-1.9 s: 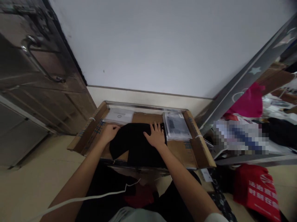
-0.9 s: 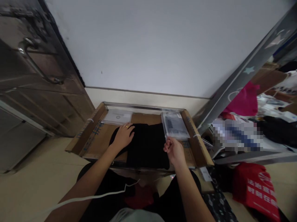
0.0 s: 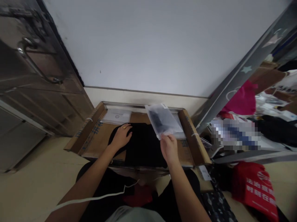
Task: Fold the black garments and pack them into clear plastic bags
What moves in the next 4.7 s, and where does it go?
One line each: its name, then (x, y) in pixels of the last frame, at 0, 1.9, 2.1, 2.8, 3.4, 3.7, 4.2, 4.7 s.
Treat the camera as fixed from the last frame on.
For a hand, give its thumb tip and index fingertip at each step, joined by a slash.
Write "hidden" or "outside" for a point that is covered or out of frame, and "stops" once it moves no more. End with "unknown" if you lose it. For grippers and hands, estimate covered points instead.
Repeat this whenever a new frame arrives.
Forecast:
clear plastic bag with white label: (162, 120) (152, 129) (152, 129) (152, 129) (153, 128) (151, 126) (151, 127) (151, 129)
black fabric garment: (160, 121) (150, 129) (150, 129) (150, 129) (151, 129) (149, 126) (149, 128) (149, 130)
right hand: (161, 134)/(163, 136) (153, 139)/(153, 139) (153, 138)/(153, 139) (153, 139)/(153, 138) (153, 138)/(152, 138) (151, 135)/(151, 137) (150, 135)/(150, 138) (155, 146)/(155, 148)

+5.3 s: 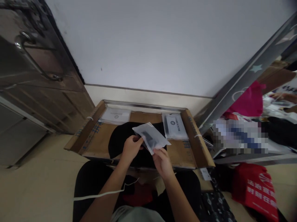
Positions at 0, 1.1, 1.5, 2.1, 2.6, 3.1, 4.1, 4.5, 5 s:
clear plastic bag with white label: (151, 136) (152, 134) (165, 125) (164, 128) (139, 128) (120, 114) (117, 113) stops
black fabric garment: (148, 139) (148, 147) (150, 148) (145, 148) stops
left hand: (146, 137)/(143, 139) (146, 147)/(147, 145) (146, 147)/(144, 146) (140, 151)/(136, 157) (126, 129)/(123, 117) (108, 113)/(111, 108) (119, 124)/(119, 124) (122, 122)/(120, 123) (120, 122)/(121, 123)
right hand: (154, 149)/(155, 149) (165, 145)/(166, 147) (177, 134)/(178, 133) (177, 134)/(178, 133) (152, 135)/(151, 135) (142, 125)/(142, 125) (132, 122)/(131, 122) (131, 122)/(128, 123) (131, 122)/(128, 122)

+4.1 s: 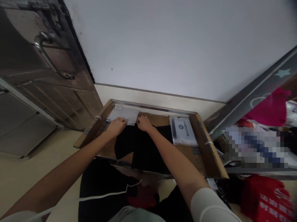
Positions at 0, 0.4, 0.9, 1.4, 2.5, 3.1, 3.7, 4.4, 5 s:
left hand: (126, 125)/(125, 125) (129, 123)/(127, 124) (127, 122)/(127, 124) (127, 127)/(127, 126) (162, 166)/(166, 163) (156, 138)/(160, 137) (142, 150)/(140, 142) unknown
right hand: (139, 124)/(137, 124) (137, 124)/(134, 124) (138, 123)/(135, 124) (138, 122)/(135, 123) (177, 146)/(176, 145) (163, 154)/(169, 141) (173, 142)/(173, 139) (171, 148)/(171, 144) (170, 161)/(169, 153)

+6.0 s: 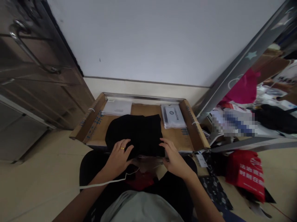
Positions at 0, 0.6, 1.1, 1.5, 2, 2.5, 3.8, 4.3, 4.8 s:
black fabric garment: (143, 137) (144, 135) (140, 132) (140, 133) stops
left hand: (130, 157)/(133, 148) (126, 125)/(129, 124) (131, 112)/(131, 111) (145, 129)/(141, 128) (113, 125)/(114, 122) (112, 128)/(112, 124) (138, 135)/(138, 134) unknown
right hand: (168, 158)/(159, 146) (166, 126)/(163, 122) (159, 113)/(158, 113) (156, 117)/(155, 112) (158, 114)/(155, 115) (160, 111)/(158, 111) (169, 124)/(171, 119) (167, 124)/(171, 120) unknown

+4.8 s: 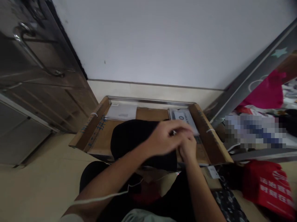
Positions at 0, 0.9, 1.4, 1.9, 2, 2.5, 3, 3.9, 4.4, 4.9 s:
clear plastic bag with logo: (183, 120) (159, 116) (160, 118) (159, 119) (158, 119) (155, 121) (154, 122) (157, 119) stops
black fabric garment: (143, 139) (143, 139) (143, 139) (143, 139) (143, 139) (143, 139) (143, 139) (148, 148) (153, 159) (153, 159)
black fabric garment: (182, 119) (157, 116) (158, 118) (158, 119) (157, 120) (155, 123) (154, 125) (156, 123) stops
left hand: (188, 137)/(191, 136) (150, 125)/(152, 127) (156, 132)/(155, 123) (153, 126)/(151, 120) (151, 123)/(149, 117) (141, 115)/(137, 110) (140, 114)/(140, 112) (129, 119)/(128, 123) (126, 121)/(127, 121) (159, 126)/(156, 132)

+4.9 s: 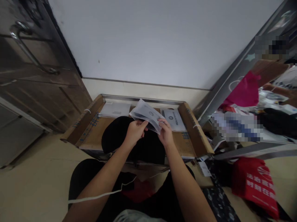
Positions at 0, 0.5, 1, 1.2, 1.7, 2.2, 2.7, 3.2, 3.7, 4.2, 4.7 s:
clear plastic bag with logo: (148, 115) (148, 115) (154, 115) (158, 115) (154, 118) (139, 113) (117, 109) (118, 110) (117, 109) stops
black fabric garment: (146, 118) (145, 121) (146, 131) (146, 135) (147, 138) (147, 138) (147, 138) (147, 138) (147, 138) (148, 135) (148, 134)
left hand: (149, 120)/(146, 126) (146, 118)/(144, 117) (146, 128)/(143, 123) (143, 132)/(139, 127) (132, 126)/(127, 121) (123, 113)/(125, 109) (104, 109)/(107, 106) (119, 117)/(122, 117) (114, 116)/(115, 118) (151, 150)/(163, 146) (146, 151)/(151, 147)
right hand: (159, 124)/(160, 121) (156, 125)/(156, 122) (165, 121)/(169, 114) (169, 121)/(174, 114) (165, 121)/(166, 114) (163, 121)/(161, 116) (164, 121)/(162, 118) (164, 122)/(162, 118) stops

